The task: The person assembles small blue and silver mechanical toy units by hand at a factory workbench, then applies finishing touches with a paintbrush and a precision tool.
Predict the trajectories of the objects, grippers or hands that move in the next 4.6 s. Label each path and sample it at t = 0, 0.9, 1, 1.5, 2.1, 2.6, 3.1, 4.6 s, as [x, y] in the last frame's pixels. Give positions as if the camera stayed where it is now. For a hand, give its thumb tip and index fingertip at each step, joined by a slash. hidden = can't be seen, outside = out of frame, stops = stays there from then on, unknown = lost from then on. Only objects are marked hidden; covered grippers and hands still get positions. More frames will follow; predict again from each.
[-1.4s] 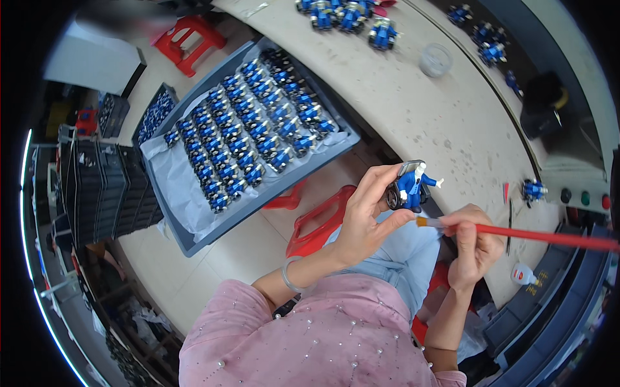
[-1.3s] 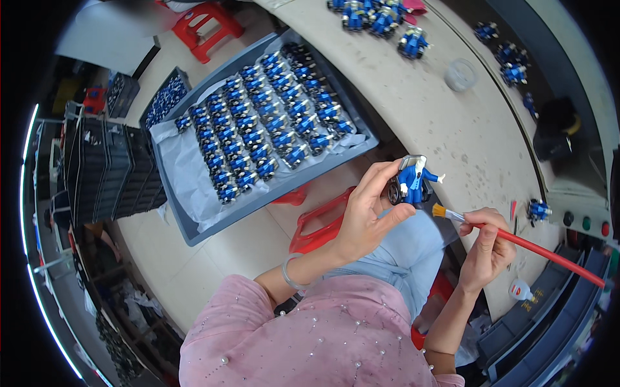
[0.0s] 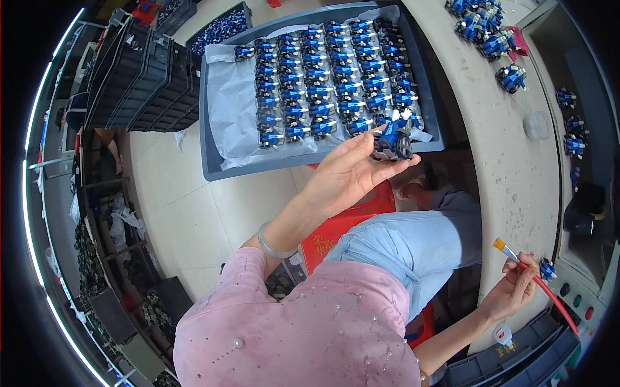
red-handled paintbrush: [544, 286] [545, 286] [546, 288] [538, 295] [504, 379] [497, 372] [506, 371] [512, 335]
blue wheelchair figure toy: [393, 138] [251, 83] [232, 72] [246, 64] hidden hidden hidden hidden
blue wheelchair figure toy: [547, 271] [547, 271] [547, 271] [547, 271] [547, 271] [547, 271] [549, 280] [521, 281]
left hand: [371, 132]/[397, 131] [261, 91]/[249, 75] [240, 80]/[230, 67] [250, 70]/[239, 59] [243, 49]/[229, 37] [532, 272]/[557, 257] [541, 294]/[553, 270] [505, 303]/[534, 265]
right hand: [537, 272]/[523, 257] [539, 271]/[524, 257] [539, 271]/[524, 256] [537, 284]/[528, 269] [532, 347]/[536, 337] [519, 344]/[524, 335] [524, 347]/[528, 334] [529, 296]/[530, 303]

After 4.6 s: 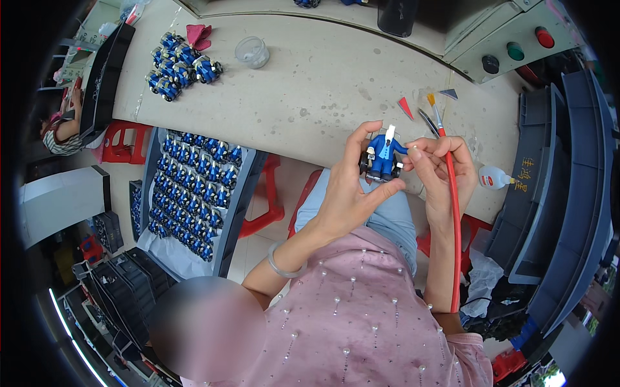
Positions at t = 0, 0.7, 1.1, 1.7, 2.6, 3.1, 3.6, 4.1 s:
red-handled paintbrush: [455, 201] [464, 201] [481, 206] [464, 194] [448, 188] [451, 188] [452, 185] [447, 184]
blue wheelchair figure toy: [384, 156] [381, 149] [371, 145] [374, 146] [379, 159] [382, 159] [388, 154] [381, 148]
left hand: [405, 186]/[379, 125] [389, 174]/[381, 134] [384, 168]/[372, 125] [387, 179]/[377, 141] [386, 188]/[373, 146] [389, 189]/[371, 144] [383, 182]/[368, 128] [379, 181]/[361, 126]
right hand: [418, 151]/[433, 151] [441, 147]/[442, 130] [420, 174]/[410, 161] [445, 145]/[436, 132] [404, 145]/[416, 139] [407, 146]/[422, 142] [413, 145]/[431, 145] [410, 145]/[429, 147]

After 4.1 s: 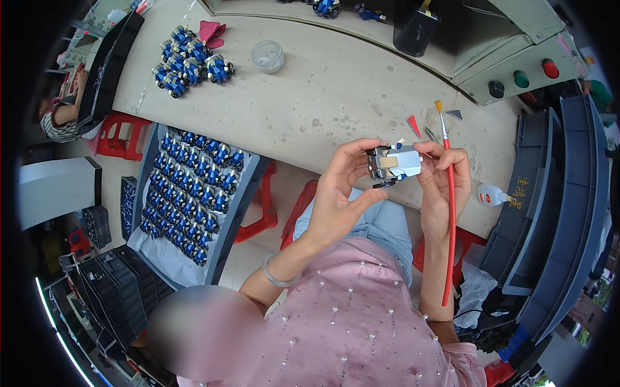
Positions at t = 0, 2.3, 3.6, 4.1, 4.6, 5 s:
red-handled paintbrush: [452, 201] [424, 206] [417, 202] [421, 201] [425, 197] [426, 212]
blue wheelchair figure toy: [393, 164] [389, 174] [384, 163] [377, 161] [377, 156] [356, 155]
left hand: [390, 196]/[376, 142] [381, 189]/[358, 139] [386, 189]/[356, 136] [383, 188]/[365, 142] [377, 181]/[364, 140] [330, 183]/[313, 147]
right hand: [421, 163]/[438, 165] [386, 178]/[398, 170] [374, 176]/[386, 163] [372, 181]/[378, 163] [375, 176]/[380, 156] [365, 166]/[370, 141]

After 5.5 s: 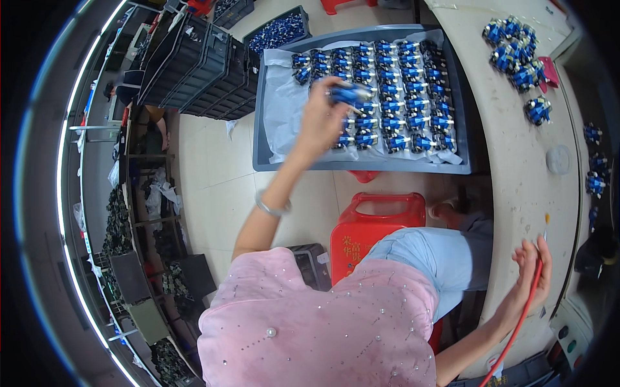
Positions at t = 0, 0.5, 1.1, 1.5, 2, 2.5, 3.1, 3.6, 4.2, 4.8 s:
red-handled paintbrush: [529, 302] [533, 324] [532, 317] [530, 319] [529, 318] [530, 315] [529, 314] [530, 311] [512, 340] [544, 282]
blue wheelchair figure toy: [348, 95] [305, 85] [305, 90] [305, 90] [304, 89] [305, 89] [306, 86] [306, 86] hidden hidden
left hand: [344, 108]/[341, 84] [304, 92]/[294, 79] [304, 74]/[294, 73] [300, 68]/[293, 67] [300, 77]/[285, 76] [300, 90]/[296, 83] [296, 78]/[294, 77] [298, 78]/[295, 77] [273, 85]/[271, 81] [405, 45]/[398, 26]
right hand: [533, 253]/[540, 238] [539, 292]/[546, 281] [535, 285]/[541, 276] [534, 289]/[538, 281] [534, 289]/[539, 280] [534, 289]/[531, 285] [533, 289]/[530, 285] [532, 285]/[534, 277] [530, 294]/[534, 286] [527, 299]/[524, 305]

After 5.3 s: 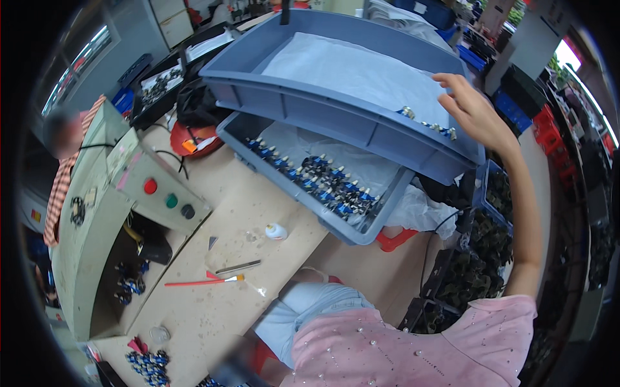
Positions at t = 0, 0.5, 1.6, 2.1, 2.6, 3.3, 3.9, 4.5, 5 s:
red-handled paintbrush: [205, 282] [205, 282] [205, 282] [205, 282] [205, 282] [205, 282] [201, 275] [193, 270] [200, 281]
bunch of blue wheelchair toys: [428, 124] hidden hidden [423, 73] [323, 164] [185, 309] stops
blue wheelchair figure toy: hidden hidden hidden hidden hidden [183, 324] [194, 330] [214, 337] [220, 328]
left hand: [163, 386]/outside [155, 379]/[143, 380] [176, 359]/[164, 361] [170, 375]/[156, 376] [185, 344]/[166, 342] [200, 325]/[169, 326] [206, 330]/[185, 331] [213, 347]/[206, 324] [228, 332]/[213, 321]
right hand: [442, 101]/[439, 89] [398, 123]/[391, 105] [398, 29]/[387, 20] [415, 61]/[408, 47] unknown

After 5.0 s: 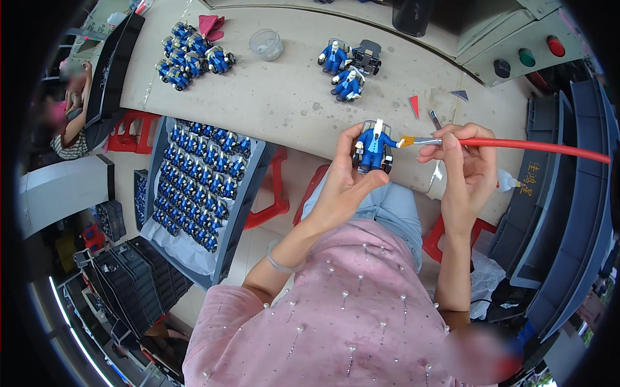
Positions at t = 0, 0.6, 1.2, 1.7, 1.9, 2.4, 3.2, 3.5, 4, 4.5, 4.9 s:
red-handled paintbrush: [504, 143] [503, 144] [512, 134] [466, 180] [444, 177] [447, 179] [434, 165] [431, 162] [432, 164] [434, 168] [431, 174]
blue wheelchair figure toy: [374, 148] [376, 151] [374, 151] [372, 150] [375, 143] [375, 152] [359, 145] [358, 142] [358, 145] [361, 145] [353, 141]
left hand: [389, 172]/[367, 127] [398, 179]/[368, 132] [392, 179]/[370, 131] [391, 178]/[363, 128] [395, 170]/[365, 122] [386, 178]/[372, 127] [330, 146]/[360, 126] [328, 145]/[359, 126] [330, 146]/[360, 128] [333, 147]/[361, 127] [335, 162]/[342, 125]
right hand: [450, 140]/[455, 131] [435, 136]/[438, 133] [442, 126]/[445, 119] [427, 139]/[428, 122] [402, 146]/[407, 133] [408, 149]/[417, 144] [394, 142]/[403, 135] [392, 141]/[401, 133] [392, 144]/[403, 136] [394, 144]/[405, 137] [386, 145]/[395, 135]

